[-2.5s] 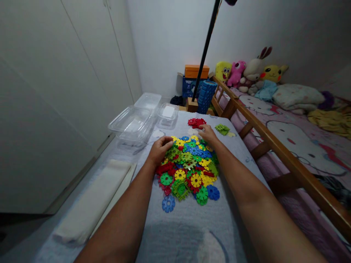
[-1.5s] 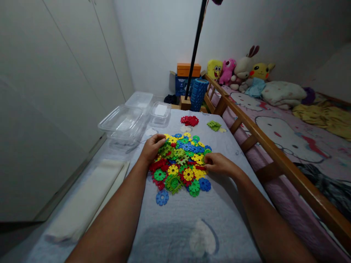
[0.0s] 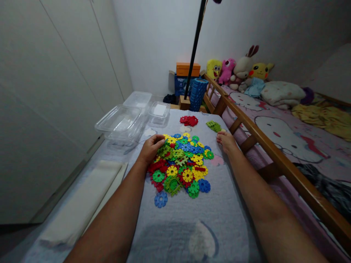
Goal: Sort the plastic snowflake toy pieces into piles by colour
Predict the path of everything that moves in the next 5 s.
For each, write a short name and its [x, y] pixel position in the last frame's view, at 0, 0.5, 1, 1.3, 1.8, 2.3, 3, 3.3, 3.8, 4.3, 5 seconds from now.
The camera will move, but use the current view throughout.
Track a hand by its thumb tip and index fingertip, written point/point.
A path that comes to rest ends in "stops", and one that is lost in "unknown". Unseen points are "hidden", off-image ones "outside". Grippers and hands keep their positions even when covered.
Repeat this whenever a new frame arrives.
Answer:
red snowflake piece: [200, 169] [200, 169] [201, 166] [199, 139] [191, 123] [191, 123] [190, 123] hidden hidden hidden hidden
red snowflake piece: hidden hidden hidden hidden hidden hidden [191, 164] [191, 164] [193, 160] [191, 133] [187, 122]
right hand: [216, 136]/[218, 134] [201, 165]/[203, 164] [204, 170]/[204, 168] [199, 144]/[201, 143] [193, 130]/[193, 129] [193, 128]/[190, 127] [195, 138]/[192, 137] [193, 163]/[192, 162] [195, 165]/[194, 164] [195, 138]/[194, 137] [189, 124]/[186, 124]

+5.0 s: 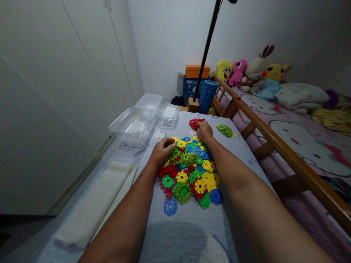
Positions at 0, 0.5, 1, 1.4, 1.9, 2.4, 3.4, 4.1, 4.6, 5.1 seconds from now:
lime green square snowflake piece: [190, 159] [190, 159] [191, 157] [208, 139] [223, 137] [226, 132] [228, 132] [228, 132] [228, 132] hidden
lime green square snowflake piece: hidden hidden hidden [188, 158] [188, 158] [188, 158] [188, 158] [189, 157] [208, 139] [230, 133]
right hand: [199, 128]/[195, 127] [199, 137]/[196, 135] [195, 156]/[195, 155] [213, 140]/[212, 138] [226, 138]/[225, 136] [223, 139]/[223, 131] [190, 162]/[188, 155] [193, 161]/[191, 156] [211, 143]/[212, 141] [235, 136]/[236, 136]

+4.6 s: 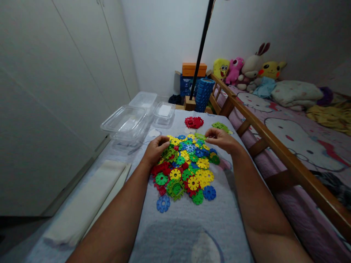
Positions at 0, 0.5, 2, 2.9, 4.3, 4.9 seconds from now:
lime green square snowflake piece: [201, 137] [225, 131] [221, 129] stops
right hand: [205, 140]/[206, 138] [229, 134]/[231, 134] [221, 135]/[220, 131] [187, 145]/[184, 139] [205, 158]/[203, 153] [206, 162]/[204, 156]

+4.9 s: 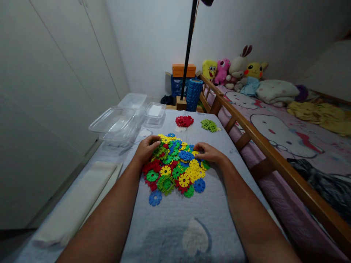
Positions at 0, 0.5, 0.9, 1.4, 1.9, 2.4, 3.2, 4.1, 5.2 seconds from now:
yellow round snowflake piece: [196, 153] [199, 151] [214, 140] stops
blue round snowflake piece: hidden [192, 148] [192, 148] [192, 148] [192, 148] [194, 147] [210, 149] [219, 160] [220, 161]
green round snowflake piece: [205, 165] [205, 165] [205, 165] [205, 165] [205, 165] [205, 165] [205, 165] [205, 165] [227, 175]
right hand: [196, 158]/[194, 152] [199, 148]/[202, 147] [216, 140]/[217, 139] [216, 144]/[212, 142] [209, 143]/[206, 140] [192, 150]/[191, 145] [209, 146]/[210, 145] [219, 157]/[217, 155] [226, 174]/[224, 171]

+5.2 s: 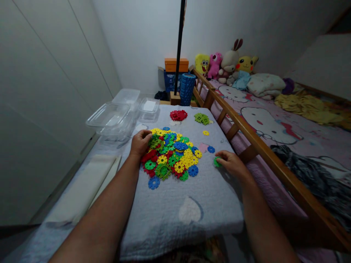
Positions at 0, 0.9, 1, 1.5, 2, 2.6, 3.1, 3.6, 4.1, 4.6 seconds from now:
green round snowflake piece: [217, 161] [221, 167] [221, 165] [220, 168] stops
yellow round snowflake piece: [198, 153] [198, 153] [198, 153] [198, 153] [209, 136] stops
left hand: [152, 135]/[152, 135] [151, 135]/[151, 135] [151, 135]/[151, 136] [152, 134]/[151, 136] [152, 134]/[151, 136] [152, 135]/[152, 135] [158, 140]/[155, 135] [166, 176]/[158, 149] [173, 175]/[171, 157] [172, 167]/[170, 156]
right hand: [216, 160]/[214, 158] [216, 166]/[214, 167] [214, 164]/[212, 164] [198, 157]/[198, 156] [213, 137]/[211, 136] [213, 133]/[214, 133] [190, 163]/[189, 152] [183, 168]/[186, 153] [179, 169]/[174, 161] [181, 161]/[178, 162]

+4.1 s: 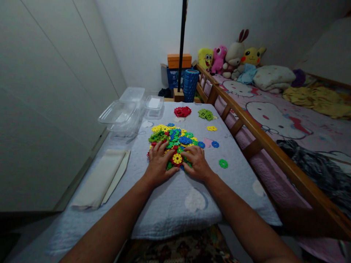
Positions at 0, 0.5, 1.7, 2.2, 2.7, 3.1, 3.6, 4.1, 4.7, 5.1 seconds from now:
red snowflake piece: hidden [180, 151] [184, 113] stops
yellow round snowflake piece: hidden hidden hidden hidden hidden hidden [192, 148] [192, 148] [214, 128] [217, 129]
left hand: [179, 168]/[176, 151] [178, 161]/[175, 150] [165, 150]/[160, 143] [166, 151]/[162, 143] [166, 152]/[162, 143] [166, 152]/[162, 142] [167, 152]/[162, 143] [166, 152]/[162, 143] stops
right hand: [184, 163]/[179, 155] [186, 155]/[183, 156] [188, 114]/[189, 114] [186, 114]/[187, 112] [182, 119]/[181, 116] [180, 119]/[179, 114] [191, 126]/[189, 124] [195, 150]/[195, 148] [216, 131]/[216, 131] [220, 131]/[220, 130]

